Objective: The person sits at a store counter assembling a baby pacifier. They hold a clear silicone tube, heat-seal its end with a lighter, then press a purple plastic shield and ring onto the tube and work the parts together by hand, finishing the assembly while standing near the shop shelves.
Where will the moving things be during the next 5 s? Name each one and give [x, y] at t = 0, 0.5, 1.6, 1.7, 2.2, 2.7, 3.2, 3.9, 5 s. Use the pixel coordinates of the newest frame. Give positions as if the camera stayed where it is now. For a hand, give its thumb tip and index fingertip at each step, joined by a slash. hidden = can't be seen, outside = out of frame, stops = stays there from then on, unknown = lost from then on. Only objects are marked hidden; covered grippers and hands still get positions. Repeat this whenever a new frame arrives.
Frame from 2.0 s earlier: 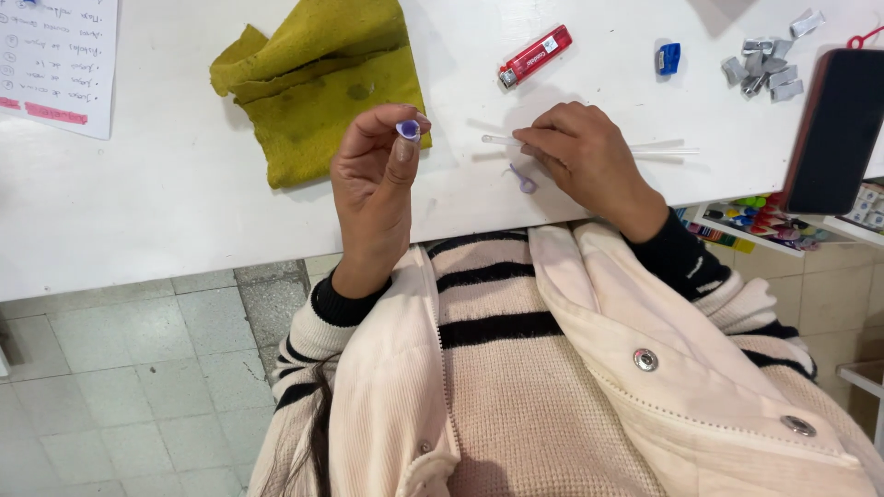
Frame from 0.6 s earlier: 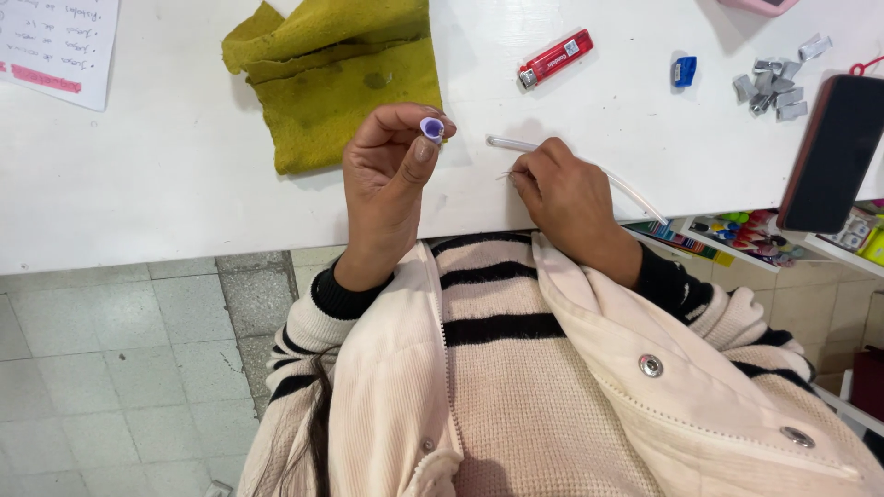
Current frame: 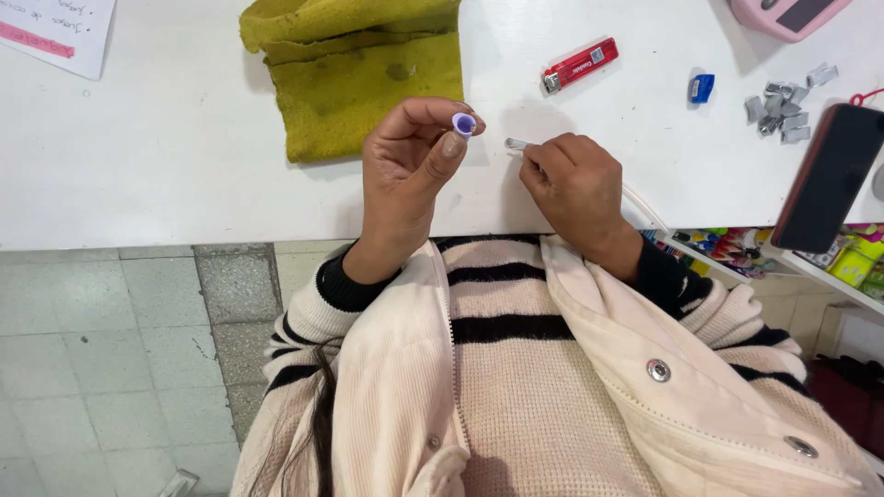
small purple cap: [464, 124] [468, 120] [499, 126] [508, 126] [521, 122] [519, 121] [520, 126] [515, 125] [509, 129]
purple strap with ring: hidden hidden [586, 121] [592, 122] [664, 112] [566, 112] [549, 125] [537, 131] hidden
left hand: [461, 140]/[462, 120] [462, 134]/[464, 124] [491, 141]/[495, 123] [499, 141]/[503, 123] [513, 138]/[515, 118] [509, 135]/[526, 101] [510, 140]/[523, 114] [503, 140]/[512, 111] [501, 146]/[505, 118]
right hand: [528, 160]/[532, 157] [527, 157]/[532, 160] [592, 125]/[589, 108] [598, 127]/[598, 105] [670, 114]/[689, 93] [590, 108]/[598, 93] [564, 126]/[571, 123] [560, 143]/[556, 130] [548, 155]/[548, 144]

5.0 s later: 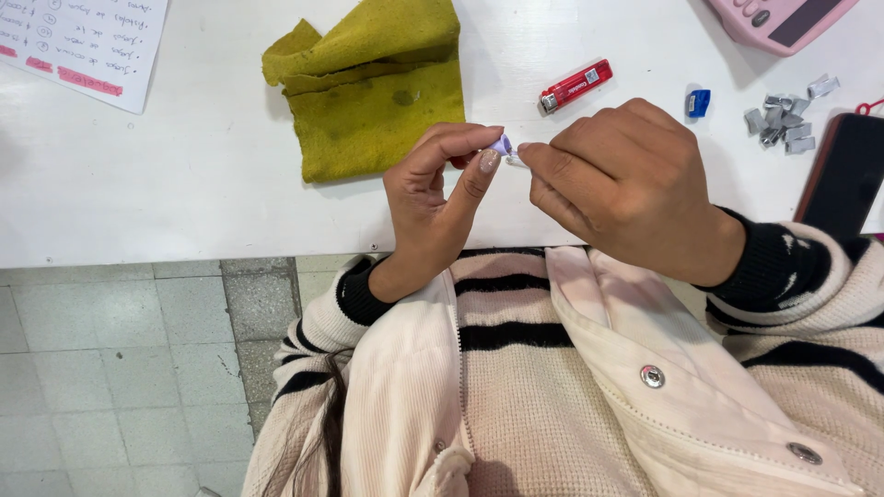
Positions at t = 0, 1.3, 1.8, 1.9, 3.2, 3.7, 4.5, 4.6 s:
small purple cap: [500, 145] [507, 152] [505, 146] [503, 146] [522, 163] [527, 166] [548, 149] [541, 164]
purple strap with ring: hidden hidden [544, 160] [546, 172] [540, 196] [535, 174] [572, 154] [570, 167]
left hand: [493, 161]/[496, 135] [499, 166]/[502, 143] [494, 160]/[500, 137] [490, 156]/[501, 135] [503, 159]/[522, 155] [504, 164]/[530, 158] [500, 174]/[475, 99] [527, 207]/[513, 137]
right hand: [533, 167]/[530, 156] [541, 172]/[531, 155] [541, 170]/[536, 138] [582, 135]/[571, 112] [527, 178]/[518, 147] [529, 176]/[529, 147] [553, 164]/[551, 140] [546, 173]/[543, 147]

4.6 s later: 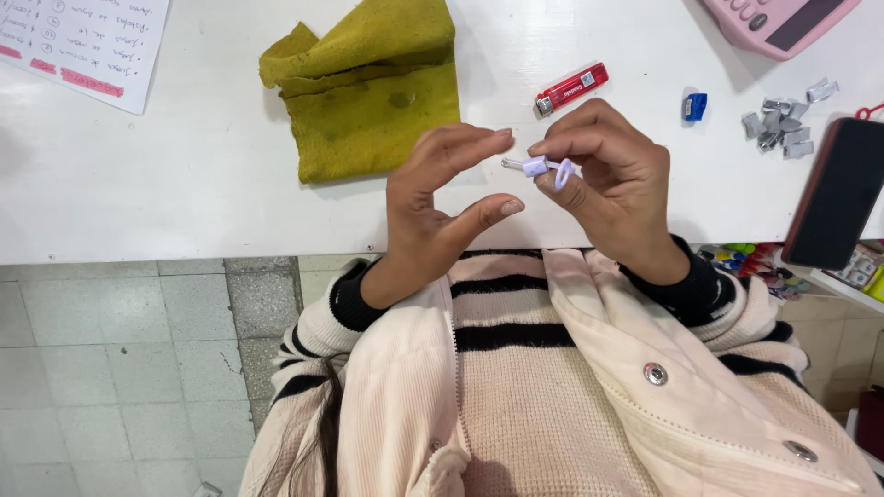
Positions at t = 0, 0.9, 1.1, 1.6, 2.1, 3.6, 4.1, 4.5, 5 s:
small purple cap: [535, 166] [519, 199] [524, 210] [537, 246] [539, 248] [540, 271] [539, 265] [537, 265] [533, 251]
purple strap with ring: [564, 170] [538, 235] [541, 246] [565, 282] [567, 288] [568, 303] [556, 288] [560, 284] [565, 258]
left hand: [521, 209]/[506, 139] [510, 213]/[515, 190] [512, 219]/[518, 198] [526, 256]/[532, 235] [529, 260]/[533, 240] [528, 279]/[539, 262] [527, 275]/[537, 255] [525, 273]/[533, 255] [522, 261]/[531, 241]
right hand: [540, 175]/[537, 149] [525, 224]/[543, 186] [528, 250]/[543, 226] [552, 290]/[561, 276] [546, 295]/[557, 277] [546, 282]/[558, 266] [547, 280]/[554, 270] [541, 279]/[552, 263] [536, 259]/[546, 244]

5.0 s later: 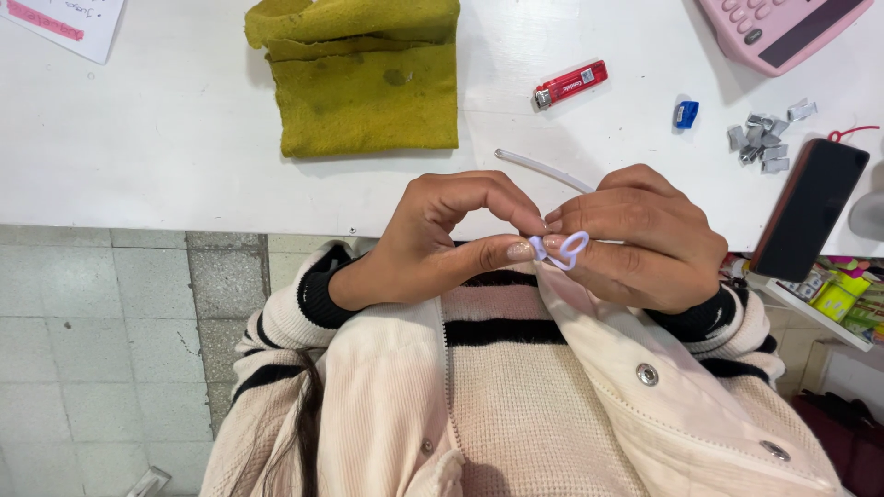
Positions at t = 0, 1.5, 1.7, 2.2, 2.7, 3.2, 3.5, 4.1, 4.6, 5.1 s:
small purple cap: [537, 247] [524, 204] [522, 198] [526, 209] [522, 210] [521, 204] [519, 204] [523, 211] [529, 222] [532, 229]
purple strap with ring: [569, 257] [540, 155] [553, 149] [577, 157] [576, 162] [574, 173] [569, 193] [569, 208] [571, 219] [576, 239]
left hand: [525, 256]/[536, 237] [510, 198]/[526, 191] [512, 201]/[521, 191] [521, 220]/[515, 204] [518, 223]/[512, 202] [513, 216]/[510, 197] [509, 216]/[513, 195] [519, 226]/[520, 198] [530, 242]/[526, 210] [533, 248]/[528, 217]
right hand: [538, 255]/[552, 241] [551, 203]/[535, 188] [543, 196]/[540, 186] [540, 199]/[544, 188] [539, 199]/[539, 191] [556, 212]/[556, 195] [678, 227]/[671, 232] [546, 233]/[557, 187] [543, 231]/[555, 206] [539, 241]/[556, 220]

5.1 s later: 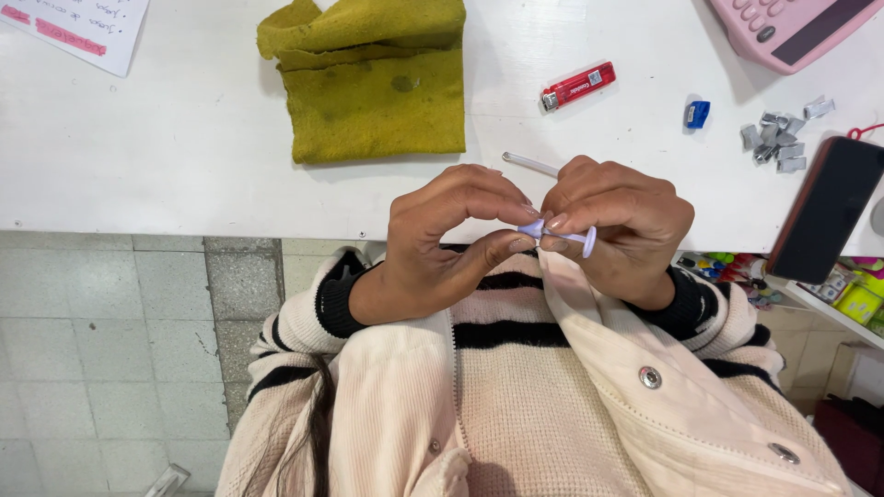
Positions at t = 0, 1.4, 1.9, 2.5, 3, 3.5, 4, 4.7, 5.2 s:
small purple cap: [532, 229] [535, 239] [526, 222] [532, 213] [537, 221] [540, 216] [515, 198] [510, 185] [521, 194]
purple strap with ring: [576, 239] [576, 239] [564, 220] [557, 220] [558, 233] [565, 224] [534, 179] [523, 138] [555, 151]
left hand: [533, 248]/[527, 218] [527, 255]/[535, 230] [515, 234]/[515, 219] [527, 232]/[516, 212] [534, 244]/[521, 224] [530, 233]/[526, 216] [500, 205]/[503, 191] [488, 178]/[509, 174] [505, 190]/[517, 183]
right hand: [539, 242]/[556, 220] [538, 232]/[567, 233] [544, 232]/[563, 201] [537, 228]/[552, 209] [545, 230]/[550, 219] [547, 227]/[551, 218] [616, 209]/[604, 221] [591, 170]/[598, 161] [551, 200]/[549, 183]

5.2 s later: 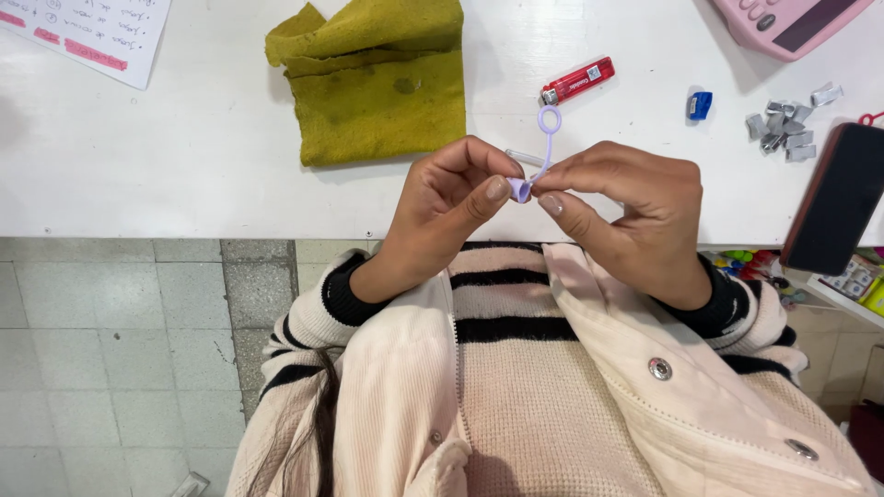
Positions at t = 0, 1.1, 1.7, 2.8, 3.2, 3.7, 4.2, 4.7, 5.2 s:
small purple cap: [518, 189] [528, 211] [518, 192] [526, 190] [525, 196] [516, 186] [521, 193] [525, 182] [510, 138]
purple strap with ring: [550, 146] [562, 195] [553, 158] [574, 145] [568, 150] [562, 156] [536, 189] [548, 142] [565, 75]
left hand: [503, 186]/[514, 179] [515, 219]/[516, 205] [502, 183]/[512, 188] [513, 182]/[524, 183] [514, 190]/[522, 186] [501, 180]/[508, 178] [504, 187]/[512, 185] [510, 187]/[512, 179] [500, 142]/[496, 128]
right hand: [548, 194]/[545, 178] [548, 214]/[543, 192] [549, 195]/[567, 184] [546, 187]/[544, 174] [540, 190]/[544, 182] [551, 183]/[543, 160] [550, 196]/[550, 176] [540, 192]/[537, 174] [525, 129]/[520, 108]

